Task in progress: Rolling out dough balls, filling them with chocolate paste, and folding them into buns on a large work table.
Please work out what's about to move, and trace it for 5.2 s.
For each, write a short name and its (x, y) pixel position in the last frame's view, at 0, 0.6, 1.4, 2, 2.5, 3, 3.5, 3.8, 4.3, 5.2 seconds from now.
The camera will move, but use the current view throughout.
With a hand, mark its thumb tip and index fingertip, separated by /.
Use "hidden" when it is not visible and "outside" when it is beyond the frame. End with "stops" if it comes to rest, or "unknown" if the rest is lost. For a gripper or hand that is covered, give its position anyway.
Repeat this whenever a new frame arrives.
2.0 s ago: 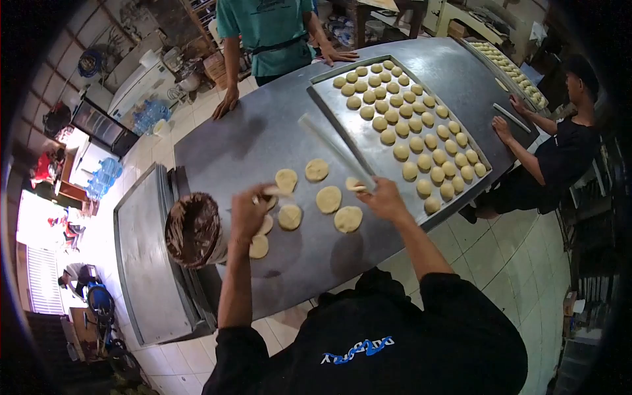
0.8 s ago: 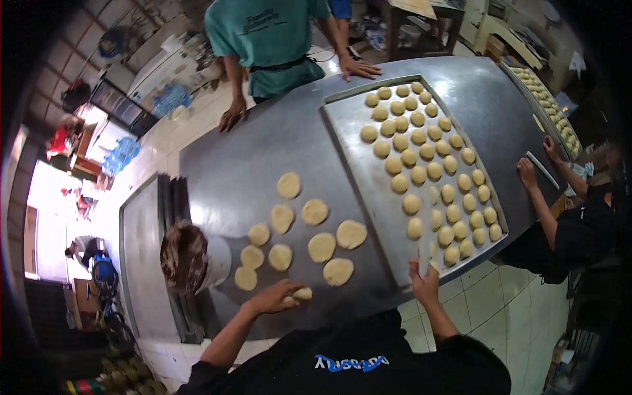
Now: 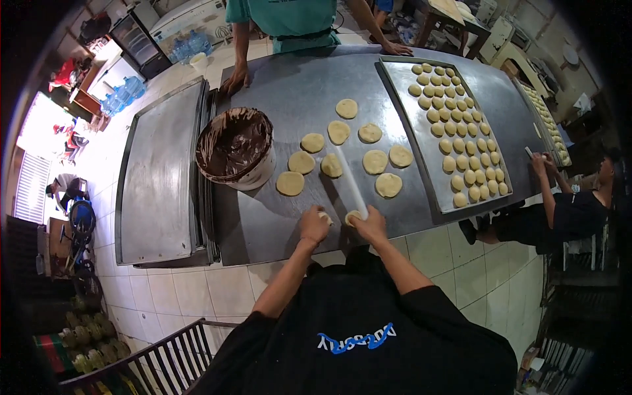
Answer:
white rolling pin: (352, 183) (337, 205) (339, 245) (385, 213) (410, 114) (427, 154) (442, 161) (361, 177) (359, 196) (337, 234)
pale dough piece: (324, 218) (326, 221) (326, 221) (316, 248) (329, 151) (315, 119) stops
pale dough piece: (353, 218) (357, 213) (357, 213) (391, 265) (418, 158) (397, 137) stops
pale dough piece: hidden hidden hidden hidden hidden hidden (381, 141) (317, 219) (304, 230) (318, 195)
pale dough piece: hidden hidden hidden hidden hidden hidden (386, 149) (341, 210) (362, 225) (354, 221)
left hand: (327, 219)/(319, 208) (312, 221)/(308, 205) (306, 254)/(300, 239) (318, 239)/(315, 230) (335, 133)/(334, 134) (395, 108)/(393, 102) (386, 143)/(388, 134) (319, 227)/(310, 205) (296, 231)/(290, 220) (315, 236)/(305, 217)
right hand: (352, 216)/(361, 211) (365, 211)/(363, 199) (373, 246)/(370, 239) (392, 256)/(396, 251) (419, 152)/(420, 150) (424, 179)/(422, 175) (435, 185)/(432, 184) (377, 211)/(376, 208) (369, 226)/(374, 219) (358, 231)/(361, 210)

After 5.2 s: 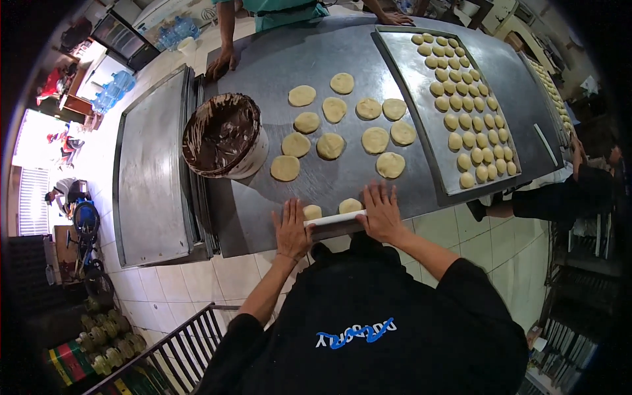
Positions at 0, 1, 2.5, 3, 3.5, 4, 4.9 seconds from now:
white rolling pin: (334, 219) (331, 177) (361, 173) (374, 167) (389, 168) (421, 144) (492, 175)
pale dough piece: (350, 206) (350, 206) (347, 234) (348, 235) (355, 214) (360, 174) (369, 176)
left hand: (311, 222)/(300, 203) (276, 212)/(267, 202) (349, 231)/(346, 215) (341, 225)/(345, 215) (346, 201)/(358, 201) (363, 175)/(363, 164) (442, 110)/(440, 98)
right hand: (356, 215)/(359, 192) (369, 197)/(370, 190) (357, 229)/(358, 220) (359, 224)/(361, 222) (387, 212)/(386, 209) (418, 181)/(416, 181) (468, 184)/(471, 186)

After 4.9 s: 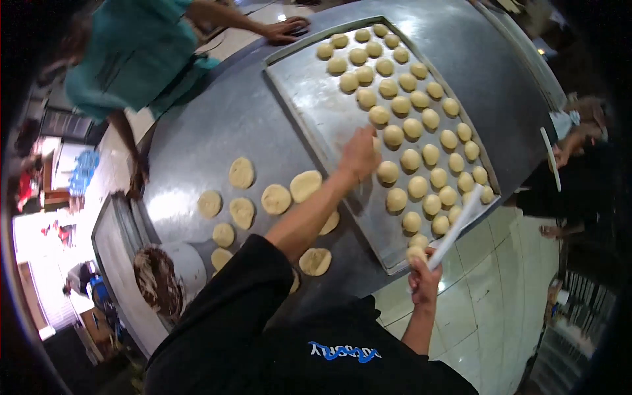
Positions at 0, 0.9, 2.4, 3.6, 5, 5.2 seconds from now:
white rolling pin: (454, 229) (277, 230) (313, 225) (267, 307) (250, 294) (246, 302)
pale dough piece: hidden (253, 278) (314, 262) stops
pale dough piece: (293, 281) (291, 266) (337, 274) stops
pale dough piece: (374, 145) (242, 307) (249, 307) (256, 299) (216, 359) (207, 339)
pale dough piece: (417, 257) (273, 299) (267, 304) (278, 296) (298, 310) (272, 288)
left hand: (378, 152)/(372, 135) (255, 282)/(244, 270) (254, 308)/(245, 302) (254, 298)/(235, 285) (216, 354)/(216, 351) (191, 335)/(198, 325)
right hand: (417, 256)/(425, 250) (287, 269)/(292, 257) (275, 307)/(266, 296) (281, 291)/(279, 275) (292, 316)/(297, 304) (289, 311)/(293, 303)

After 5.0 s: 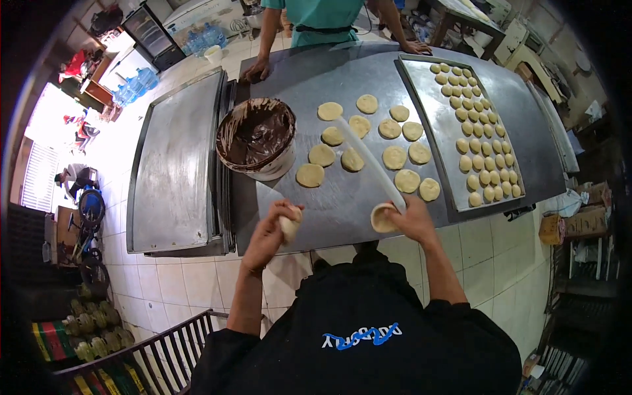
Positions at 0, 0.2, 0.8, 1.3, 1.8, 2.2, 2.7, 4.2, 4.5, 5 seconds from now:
white rolling pin: (371, 164) (349, 181) (420, 150) (406, 146) stops
metal spoon: hidden hidden hidden hidden (254, 150) (262, 154) (261, 134) (274, 168) (311, 174) (372, 144)
pale dough piece: (289, 225) (287, 201) (336, 223) (294, 221) (237, 200) (232, 172) (234, 179) (251, 181) (282, 173) (333, 194)
pale dough piece: (383, 217) (361, 193) stops
left hand: (287, 224)/(293, 216) (261, 194)/(286, 181) (327, 214)/(334, 210) (299, 226)/(295, 217) (237, 199)/(245, 188) (230, 168)/(239, 163) (237, 174)/(243, 175) (223, 179)/(250, 169) (243, 167)/(278, 158) (324, 187)/(307, 179)
right hand: (385, 212)/(388, 208) (371, 219)/(374, 216) (428, 175)/(434, 165) (249, 147)/(250, 143) (263, 135)/(263, 131) (270, 145)/(271, 141) (271, 135)/(276, 135) (296, 186)/(284, 175) (354, 184)/(334, 172) (387, 169)/(382, 155)

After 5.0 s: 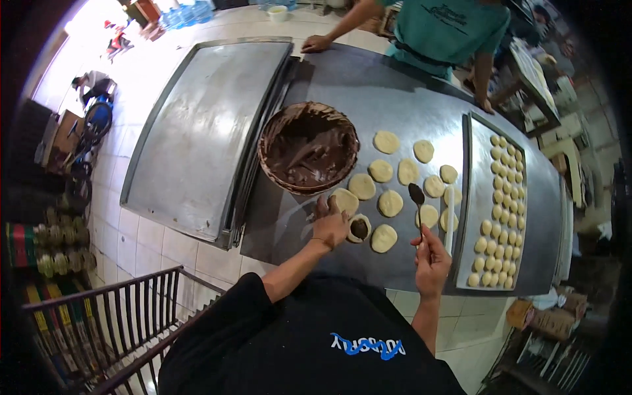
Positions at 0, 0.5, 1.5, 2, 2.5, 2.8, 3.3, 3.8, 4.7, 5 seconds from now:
metal spoon: (419, 209) (384, 204) (297, 192) (324, 194) (432, 218) (431, 200) (366, 189) (292, 178) (455, 195) (461, 198)
pale dough piece: (344, 202) (320, 228) (247, 196) (292, 205) (319, 222) stops
pale dough piece: (361, 186) (361, 186) (361, 186) (361, 186) (361, 186) (357, 185) (270, 246) (246, 197) (350, 194) (352, 185)
left hand: (345, 214)/(331, 198) (325, 235)/(327, 230) (232, 186)/(262, 179) (253, 189)/(299, 181) (317, 215)/(307, 207) (364, 190)/(354, 184) (268, 241)/(276, 236) (228, 189)/(249, 182) (362, 170)/(352, 165) (396, 183)/(387, 178)
right hand: (423, 240)/(423, 224) (325, 164)/(327, 166) (332, 217)/(313, 199) (370, 220)/(352, 203) (435, 249)/(434, 233) (436, 234)/(435, 217) (305, 186)/(309, 188) (320, 201)/(311, 187) (452, 231)/(457, 217) (457, 230)/(461, 215)

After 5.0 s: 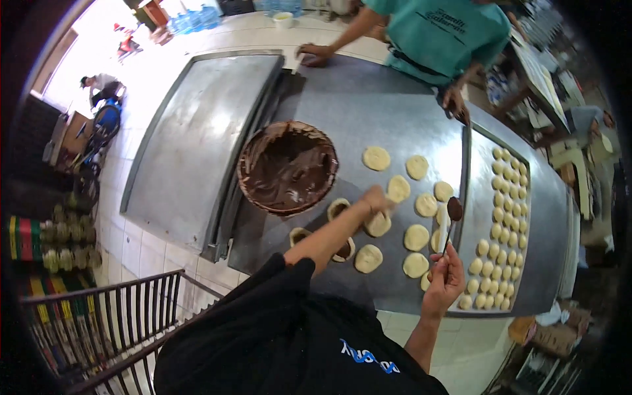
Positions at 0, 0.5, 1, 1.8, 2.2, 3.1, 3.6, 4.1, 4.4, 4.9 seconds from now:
metal spoon: (450, 225) (272, 197) (272, 197) (456, 263) (455, 271) (391, 188) (273, 189) (266, 194) (289, 214) (472, 252)
pale dough piece: (373, 194) (259, 261) (223, 217) (376, 228) (392, 231) (353, 199) stops
pale dough piece: (378, 223) (378, 223) (378, 223) (378, 223) (373, 233) (359, 258) (241, 257) (234, 213) (265, 207) (373, 229)
left hand: (389, 203)/(382, 196) (264, 249)/(276, 248) (234, 205)/(245, 200) (372, 202)/(380, 214) (389, 209)/(393, 219) (361, 265)/(361, 262) (238, 250)/(247, 246) (213, 201)/(234, 198) (222, 190)/(264, 187) (386, 200)/(382, 206)
right hand: (443, 259)/(449, 243) (292, 199)/(292, 198) (297, 225)/(287, 210) (448, 282)/(454, 270) (446, 293)/(453, 282) (397, 229)/(393, 213) (284, 192)/(288, 191) (292, 220)/(283, 207) (320, 239)/(303, 221) (460, 282)/(467, 269)

